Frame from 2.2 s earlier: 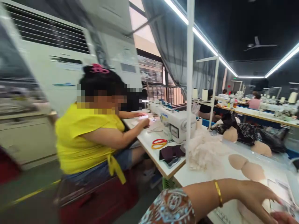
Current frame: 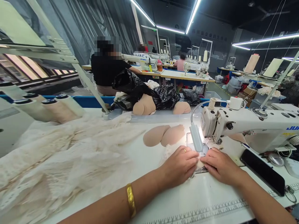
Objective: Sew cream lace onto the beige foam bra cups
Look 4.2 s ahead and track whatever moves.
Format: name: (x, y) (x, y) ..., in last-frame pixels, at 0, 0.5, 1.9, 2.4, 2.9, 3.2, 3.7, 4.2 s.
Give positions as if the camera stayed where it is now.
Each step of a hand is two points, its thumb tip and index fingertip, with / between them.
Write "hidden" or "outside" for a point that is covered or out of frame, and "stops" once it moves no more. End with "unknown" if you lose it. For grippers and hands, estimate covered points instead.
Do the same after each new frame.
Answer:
beige foam bra cup with cream lace: (200, 164) (198, 159) (191, 205) (192, 205) (194, 199) (193, 200) (198, 175) (200, 167)
left hand: (195, 164)/(195, 167) (197, 155)/(192, 159) (180, 181)/(183, 176) (186, 181)/(189, 179) (189, 180)/(191, 178) (191, 178)/(194, 175) (185, 193)/(189, 202) (191, 183)/(193, 191)
right hand: (207, 163)/(200, 164) (208, 158)/(202, 158) (200, 211)/(203, 177) unknown

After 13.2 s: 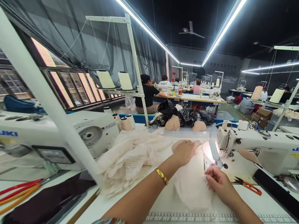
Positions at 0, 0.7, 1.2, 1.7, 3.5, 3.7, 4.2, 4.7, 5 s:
beige foam bra cup: hidden (186, 144) (197, 196) (204, 161) (210, 173) (211, 173) (212, 173) (212, 170) (212, 168)
cream lace piece: (194, 185) (193, 184) (201, 191) (207, 168) (210, 176) stops
left hand: (193, 154)/(195, 148) (189, 148)/(189, 148) (201, 180)/(194, 181) unknown
right hand: (204, 176)/(205, 177) (205, 174)/(205, 174) (206, 178)/(205, 173) (216, 173)/(221, 182) (220, 174)/(214, 179) (223, 176)/(216, 180) (224, 177)/(214, 178) (224, 175)/(215, 176) (222, 172)/(215, 173)

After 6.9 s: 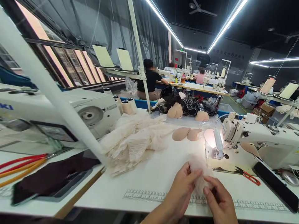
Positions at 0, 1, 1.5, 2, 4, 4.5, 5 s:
beige foam bra cup: (199, 175) (210, 187) (212, 175) (214, 173) (217, 166) (215, 161) (216, 161)
cream lace piece: (199, 171) (207, 179) (207, 171) (209, 170) (218, 183) (216, 179) (215, 177)
left hand: (205, 168)/(203, 166) (213, 170)/(215, 170) (213, 161)/(215, 160) (210, 160)/(213, 161) (203, 171)/(208, 175) (211, 167)/(206, 167) unknown
right hand: (206, 188)/(204, 178) (225, 174)/(224, 174) (219, 174)/(226, 162) (229, 167)/(222, 162) (225, 162)/(217, 164) (226, 162)/(217, 162) (225, 163)/(221, 170)

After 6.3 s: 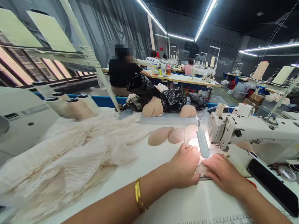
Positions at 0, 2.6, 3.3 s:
beige foam bra cup: (202, 162) (206, 158) (206, 157)
cream lace piece: (205, 167) (209, 162) (208, 164)
left hand: (196, 175)/(195, 169) (191, 161)/(198, 164) (202, 169)/(195, 173)
right hand: (208, 170)/(203, 166) (218, 156)/(216, 157) (216, 163)/(213, 165)

